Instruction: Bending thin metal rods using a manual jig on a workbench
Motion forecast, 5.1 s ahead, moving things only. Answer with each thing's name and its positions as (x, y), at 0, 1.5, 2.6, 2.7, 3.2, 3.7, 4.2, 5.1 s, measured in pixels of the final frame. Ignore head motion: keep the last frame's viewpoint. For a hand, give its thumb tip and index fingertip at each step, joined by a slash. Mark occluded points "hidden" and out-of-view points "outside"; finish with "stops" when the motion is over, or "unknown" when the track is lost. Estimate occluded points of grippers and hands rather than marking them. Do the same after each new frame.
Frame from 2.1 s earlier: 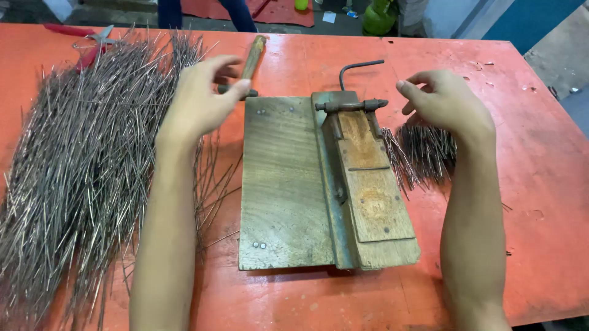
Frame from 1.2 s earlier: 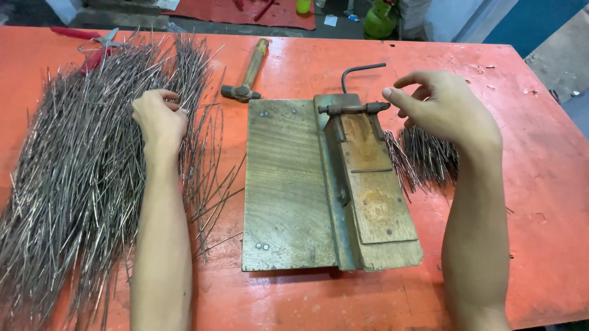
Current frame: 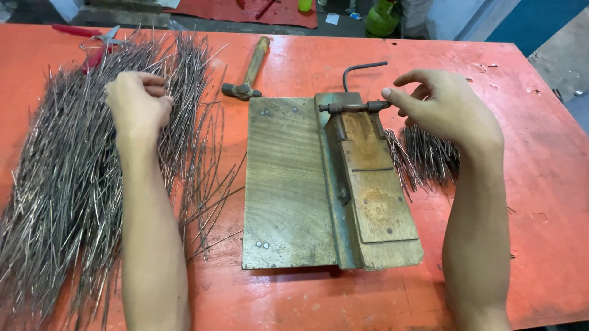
small bunch of thin metal rods: hidden (209, 50) (237, 68) (235, 68) (224, 67) (229, 69) (222, 38) (323, 37)
left hand: (170, 99)/(164, 84) (215, 63)/(216, 48) (235, 83)/(246, 63) (232, 86)/(243, 66) (226, 92)/(232, 61) (234, 98)/(239, 74) (236, 63)/(227, 28) (336, 60)/(326, 39)

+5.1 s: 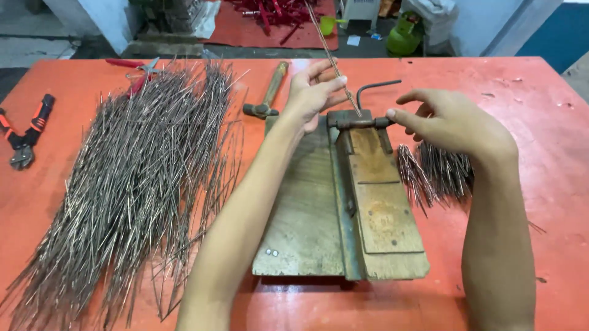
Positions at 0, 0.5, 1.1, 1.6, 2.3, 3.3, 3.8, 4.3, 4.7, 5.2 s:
bent metal jig lever: (359, 93) (359, 93) (359, 93) (359, 93) (359, 93) (359, 93) (358, 90) (360, 68) (361, 66) (366, 64)
small bunch of thin metal rods: (332, 60) (343, 80) (355, 81) (353, 97) (366, 114) (355, 120) (355, 119) (354, 121) (358, 152) (358, 152)
left hand: (345, 79)/(336, 61) (349, 97)/(345, 81) (365, 110)/(357, 82) (354, 100)/(352, 93) (359, 102)/(365, 99) (365, 111)/(368, 108) (363, 111)/(368, 107) (353, 108)/(359, 106) (330, 142)/(341, 120) (336, 168)/(336, 134)
right hand: (391, 113)/(396, 113) (391, 110)/(397, 111) (389, 111)/(396, 99) (394, 116)/(398, 104) (392, 113)/(397, 110) (370, 86)/(368, 122) (370, 116)/(373, 117) (371, 106)/(376, 119) (367, 110)/(374, 114) (368, 96)/(378, 100)

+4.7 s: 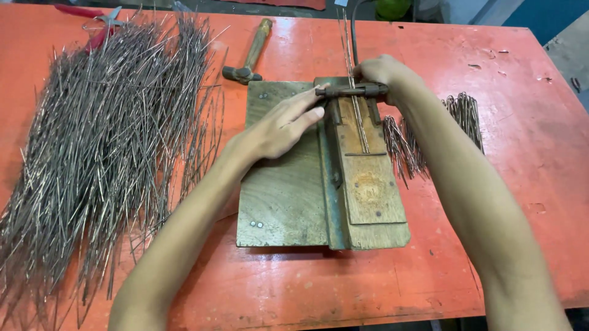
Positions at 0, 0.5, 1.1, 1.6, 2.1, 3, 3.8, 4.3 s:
bent metal jig lever: (353, 28) (359, 25) (416, 3) (494, 126) (471, 168) (491, 143) (404, 10) (371, 15)
left hand: (319, 110)/(331, 86) (323, 138)/(324, 102) stops
right hand: (357, 77)/(364, 81) (358, 62)/(369, 66) (414, 6)/outside (425, 80)/(423, 75) (418, 116)/(424, 100) (404, 87)/(413, 73) (397, 45)/(390, 41) (377, 58)/(369, 62)

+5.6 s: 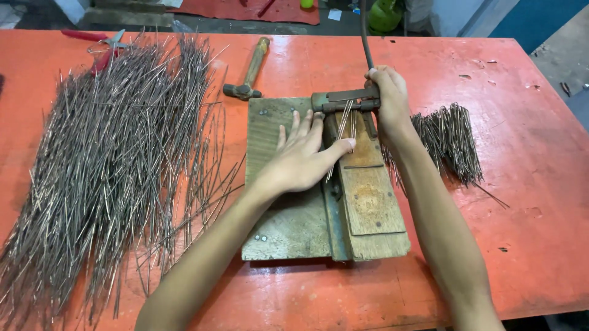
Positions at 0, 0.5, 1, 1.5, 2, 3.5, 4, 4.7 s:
bent metal jig lever: (364, 32) (347, 39) (340, 77) stops
small bunch of thin metal rods: (344, 129) (342, 129) (343, 131) (343, 135) (340, 122) (434, 138) hidden hidden
left hand: (354, 139)/(319, 118) (354, 137)/(321, 119) (355, 137)/(321, 118) (341, 135)/(313, 166) (345, 138)/(335, 165) (193, 106)/(190, 97) (179, 112)/(184, 104) (216, 110)/(221, 102)
right hand: (372, 71)/(367, 75) (365, 90)/(365, 101) (359, 93)/(370, 118) (373, 81)/(374, 94) (354, 90)/(347, 87) (442, 123)/(440, 124) (415, 120)/(417, 126) (399, 107)/(399, 106)

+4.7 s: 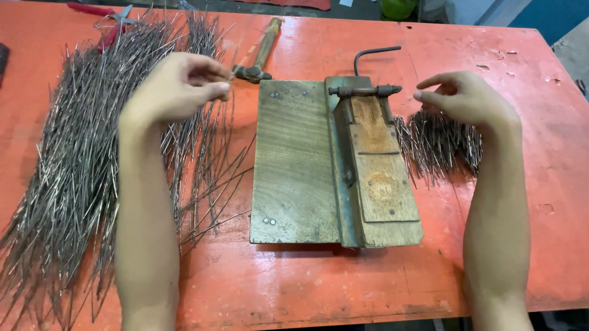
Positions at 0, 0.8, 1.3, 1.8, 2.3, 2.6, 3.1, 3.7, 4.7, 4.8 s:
small bunch of thin metal rods: (241, 64) (360, 54) (353, 59) (320, 60) (318, 60) (310, 46) (340, 48) (347, 55) (353, 60) (358, 64)
left hand: (229, 90)/(234, 81) (315, 111)/(322, 107) (323, 121)/(333, 109) (316, 97)/(318, 90) (314, 94)/(317, 80) (318, 52)/(314, 40) (352, 62)/(346, 47) (357, 72)/(350, 52) (359, 74)/(358, 62) (363, 77)/(364, 67)
right hand: (417, 95)/(416, 95) (375, 44)/(366, 44) (352, 57)/(348, 44) (316, 55)/(312, 41) (335, 54)/(336, 39) (409, 35)/(404, 38) (384, 72)/(383, 73) (382, 75)/(380, 92) (380, 79)/(387, 92) (382, 79)/(387, 94)

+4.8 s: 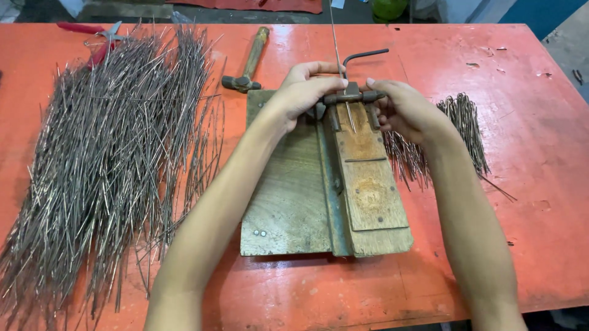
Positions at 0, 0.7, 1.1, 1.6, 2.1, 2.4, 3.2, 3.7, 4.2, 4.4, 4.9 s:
bent metal jig lever: (346, 63) (346, 63) (346, 63) (346, 63) (346, 63) (346, 63) (349, 31) (348, 38) (347, 31) (347, 30) (356, 24)
small bunch of thin metal rods: (341, 70) (341, 82) (347, 91) (348, 91) (345, 92) (345, 92) (346, 89) (347, 92) (345, 92) stops
left hand: (346, 83)/(347, 72) (343, 79)/(341, 73) (350, 92)/(350, 73) (351, 84)/(351, 74) (352, 86)/(349, 79) (350, 86)/(349, 79) (352, 85)/(351, 78) (349, 87)/(352, 83) (348, 87)/(349, 84) (349, 86)/(349, 82) (349, 83)/(349, 73)
right hand: (365, 83)/(371, 98) (366, 82)/(365, 91) (363, 84)/(364, 92) (362, 82)/(366, 88) (366, 90)/(377, 107) (365, 87)/(377, 104) (366, 81)/(371, 91) (357, 71)/(364, 85) (368, 88)/(373, 83) (369, 82)/(363, 82) (365, 67)/(361, 80)

